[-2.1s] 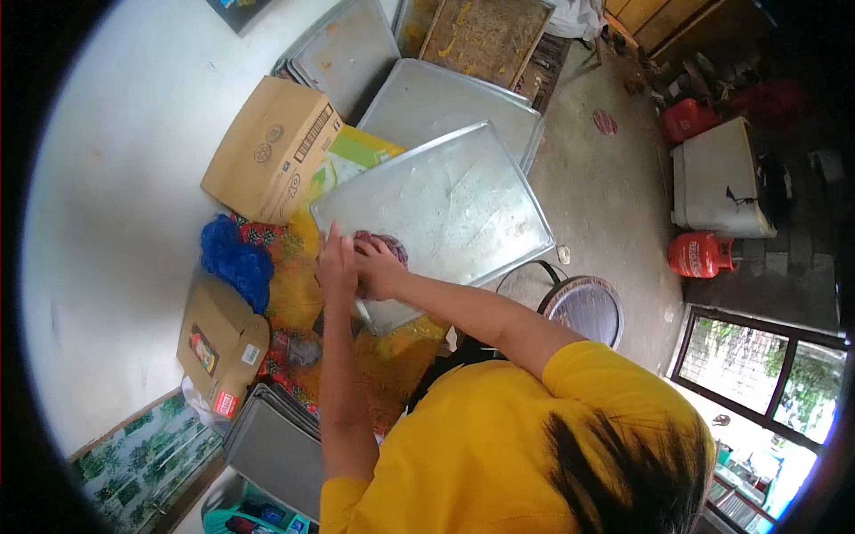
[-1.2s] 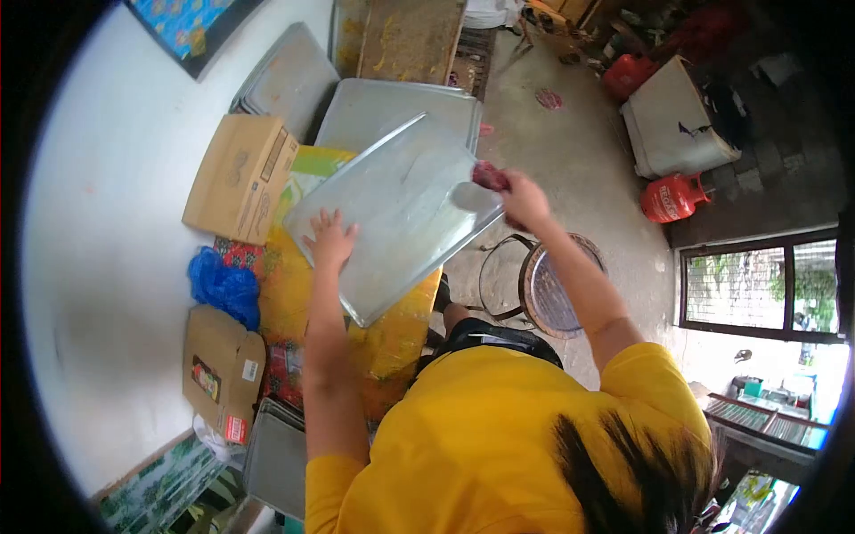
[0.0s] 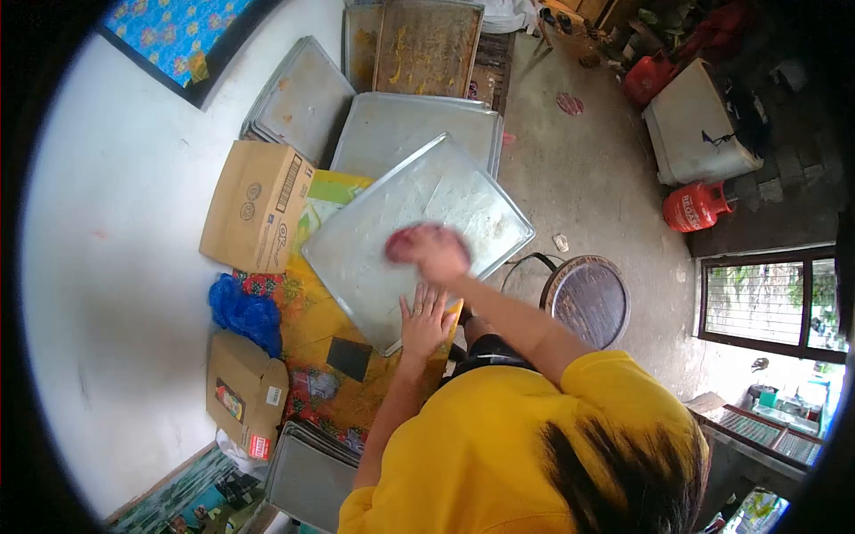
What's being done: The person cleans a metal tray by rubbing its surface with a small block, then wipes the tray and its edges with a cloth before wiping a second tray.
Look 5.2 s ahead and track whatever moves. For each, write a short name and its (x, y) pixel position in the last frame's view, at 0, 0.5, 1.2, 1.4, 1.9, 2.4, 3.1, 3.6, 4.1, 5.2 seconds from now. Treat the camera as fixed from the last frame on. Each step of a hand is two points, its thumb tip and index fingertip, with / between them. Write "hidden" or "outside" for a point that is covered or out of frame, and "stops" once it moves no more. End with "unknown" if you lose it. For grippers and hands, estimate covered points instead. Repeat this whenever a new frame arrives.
dark red cloth: (422, 244) (431, 238) (387, 198) (461, 150) (459, 198) (521, 241) (444, 153) (335, 244) (348, 277) (502, 241)
left hand: (452, 317)/(443, 289) (454, 317)/(441, 289) (453, 314)/(439, 288) (454, 313)/(438, 287) (452, 313)/(439, 287) (452, 312)/(440, 288) (454, 313)/(440, 287) (453, 319)/(439, 297) (416, 324)/(409, 315) (373, 259)/(359, 251)
right hand: (424, 257)/(402, 249) (428, 254)/(409, 244) (376, 218)/(365, 208) (465, 157)/(467, 147) (458, 216)/(445, 197) (521, 261)/(515, 237) (435, 166)/(436, 153) (329, 267)/(316, 254) (354, 300)/(337, 289) (508, 255)/(506, 228)

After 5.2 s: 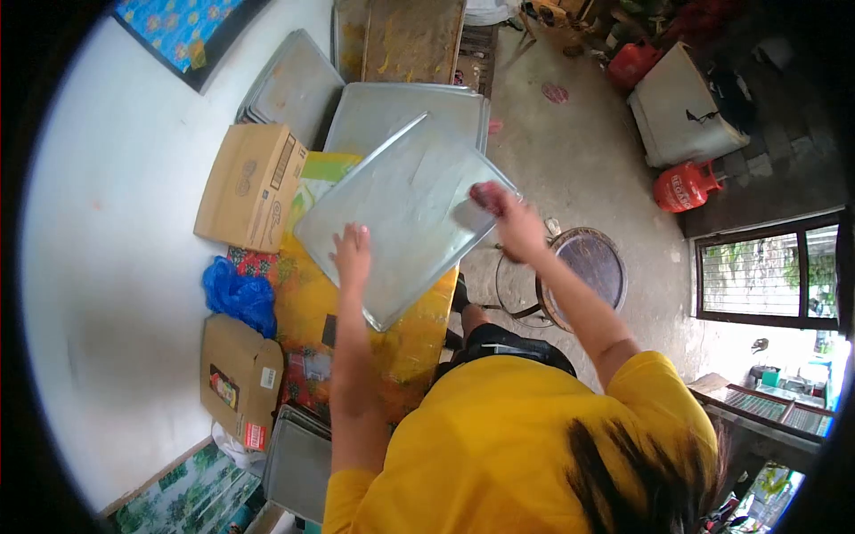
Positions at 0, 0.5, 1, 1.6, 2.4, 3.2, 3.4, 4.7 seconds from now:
dark red cloth: (493, 203) (445, 175) (401, 242) (358, 245) (370, 181) (518, 222) (496, 183) (339, 236)
left hand: (367, 229)/(353, 225) (387, 213)/(403, 199) (390, 273)/(369, 258) (391, 275)/(372, 260) (391, 271)/(371, 255) (391, 272)/(369, 256) (393, 271)/(373, 255) (371, 258)/(370, 255)
right hand: (501, 216)/(497, 190) (451, 179)/(450, 154) (407, 245)/(381, 240) (358, 262)/(338, 259) (358, 191)/(344, 184) (518, 218)/(517, 207) (494, 186)/(486, 168) (334, 253)/(319, 250)

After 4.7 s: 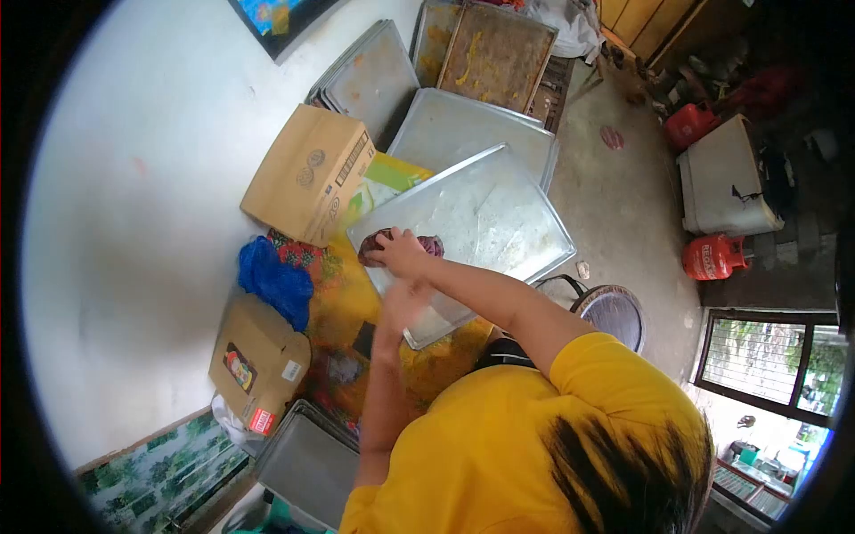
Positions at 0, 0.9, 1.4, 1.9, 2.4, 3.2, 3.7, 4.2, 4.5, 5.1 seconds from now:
silver metal baking tray: (461, 240) (460, 245) (456, 244) (504, 201) (422, 208) (400, 195) (385, 202) (377, 196) (387, 189) (389, 194)
dark red cloth: (393, 247) (597, 237) (563, 244) (630, 173) (548, 235) (532, 180) (388, 160) (408, 227) (375, 234) (357, 223)
left hand: (430, 284)/(427, 278) (406, 263)/(390, 245) (469, 335)/(465, 307) (423, 277)/(416, 273) (365, 248)/(348, 231) (337, 202)/(322, 203) (327, 200)/(317, 219) (328, 199)/(318, 217) (322, 194)/(313, 209) (323, 195)/(319, 208)
right hand: (386, 264)/(371, 257) (602, 245)/(601, 226) (556, 233)/(550, 227) (616, 182)/(606, 172) (456, 209)/(461, 157) (536, 185)/(539, 189) (350, 188)/(362, 166) (424, 204)/(441, 210) (374, 216)/(398, 195) (351, 236)/(354, 195)

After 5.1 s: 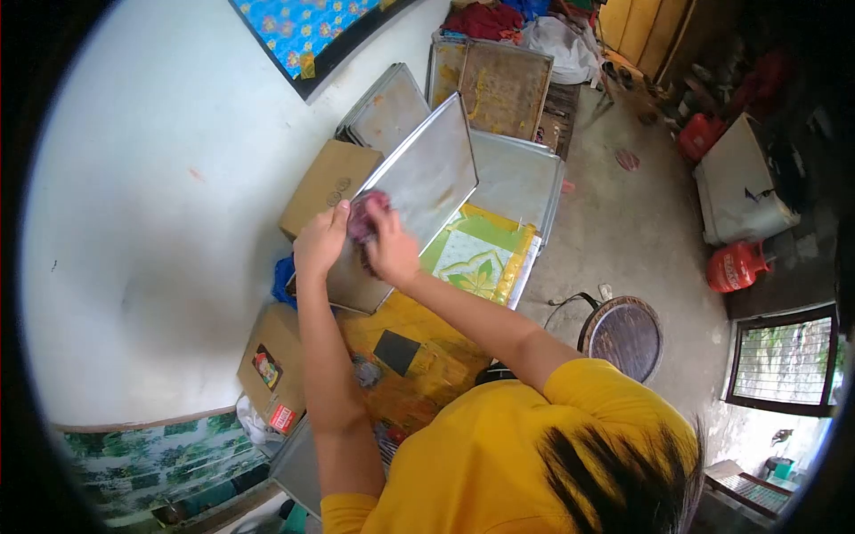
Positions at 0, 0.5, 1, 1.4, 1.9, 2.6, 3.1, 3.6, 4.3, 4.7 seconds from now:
silver metal baking tray: (398, 204) (397, 205) (395, 206) (394, 209) (394, 208) (394, 210) (387, 221) (387, 214) (391, 201) (389, 204)
dark red cloth: (369, 222) (335, 278) (382, 306) (392, 307) (344, 275) (336, 277) (424, 169) (460, 155) (388, 290) (381, 331)
right hand: (368, 240)/(370, 205) (328, 308)/(308, 289) (391, 319)/(377, 314) (396, 314)/(390, 305) (358, 299)/(337, 284) (335, 292)/(322, 281) (428, 171)/(420, 145) (468, 138)/(473, 120) (393, 273)/(390, 277) (360, 302)/(357, 310)

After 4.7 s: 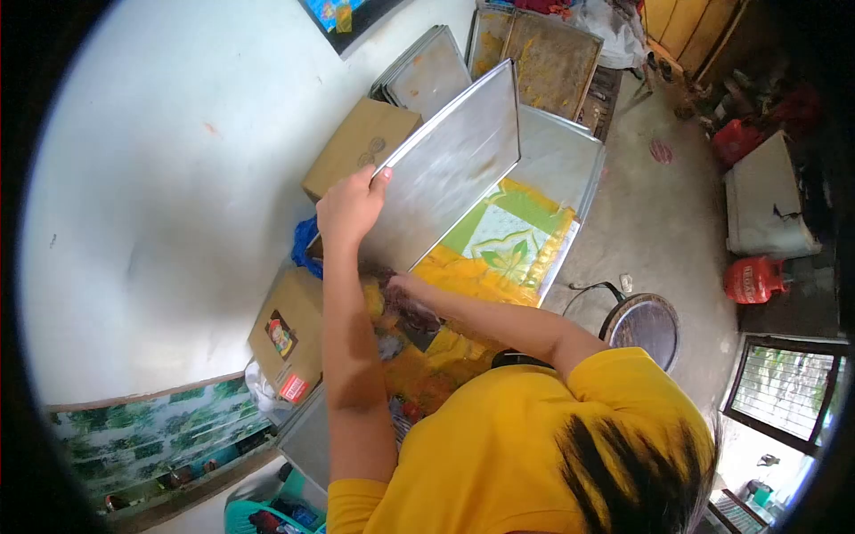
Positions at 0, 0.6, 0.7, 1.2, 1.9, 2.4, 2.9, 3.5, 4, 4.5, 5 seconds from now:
dark red cloth: (410, 308) (328, 272) (310, 263) (370, 291) (375, 291) (401, 294) (314, 259) (414, 183) (498, 117) (507, 173) (451, 242)
left hand: (390, 169)/(367, 188) (384, 167)/(380, 175) (385, 168)/(381, 178) (384, 166)/(377, 175) (386, 165)/(374, 176) (381, 164)/(372, 178) (378, 162)/(372, 177) (384, 166)/(375, 179) (391, 172)/(374, 188) (391, 168)/(370, 185) (387, 166)/(367, 180)
right hand: (388, 275)/(384, 282) (350, 300)/(346, 278) (334, 295)/(329, 271) (358, 299)/(351, 271) (368, 298)/(359, 273) (395, 290)/(384, 269) (346, 273)/(343, 259) (419, 195)/(397, 169) (503, 104)/(509, 77) (515, 151)/(519, 141) (453, 222)/(448, 225)

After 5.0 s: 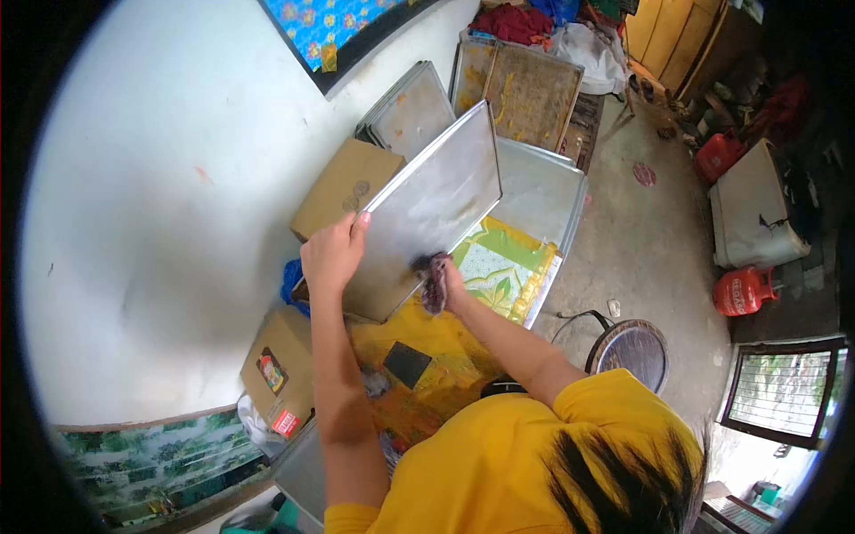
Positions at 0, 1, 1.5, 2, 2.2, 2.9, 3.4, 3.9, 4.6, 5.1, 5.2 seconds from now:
silver metal baking tray: (418, 214) (414, 226) (414, 229) (414, 225) (416, 226) (421, 229) (440, 230) (430, 231) (422, 218) (414, 232) (415, 234)
dark red cloth: (436, 282) (305, 311) (372, 362) (397, 307) (400, 257) (476, 247) (537, 202) (375, 276) (409, 300) (426, 193) (457, 162)
left hand: (368, 216)/(351, 228) (368, 219)/(357, 227) (369, 219)/(357, 227) (370, 218)/(354, 228) (374, 217)/(355, 232) (385, 231)/(358, 245) (392, 240)/(375, 227) (348, 234)/(352, 208) (369, 221)/(362, 233) (377, 231)/(369, 242) (379, 233)/(367, 243)
right hand: (436, 262)/(432, 265) (321, 344)/(311, 311) (337, 330)/(345, 308) (398, 289)/(406, 276) (400, 266)/(409, 236) (470, 226)/(468, 222) (550, 171)/(554, 166) (381, 286)/(369, 247) (358, 325)/(337, 310) (442, 208)/(422, 184) (465, 176)/(456, 150)

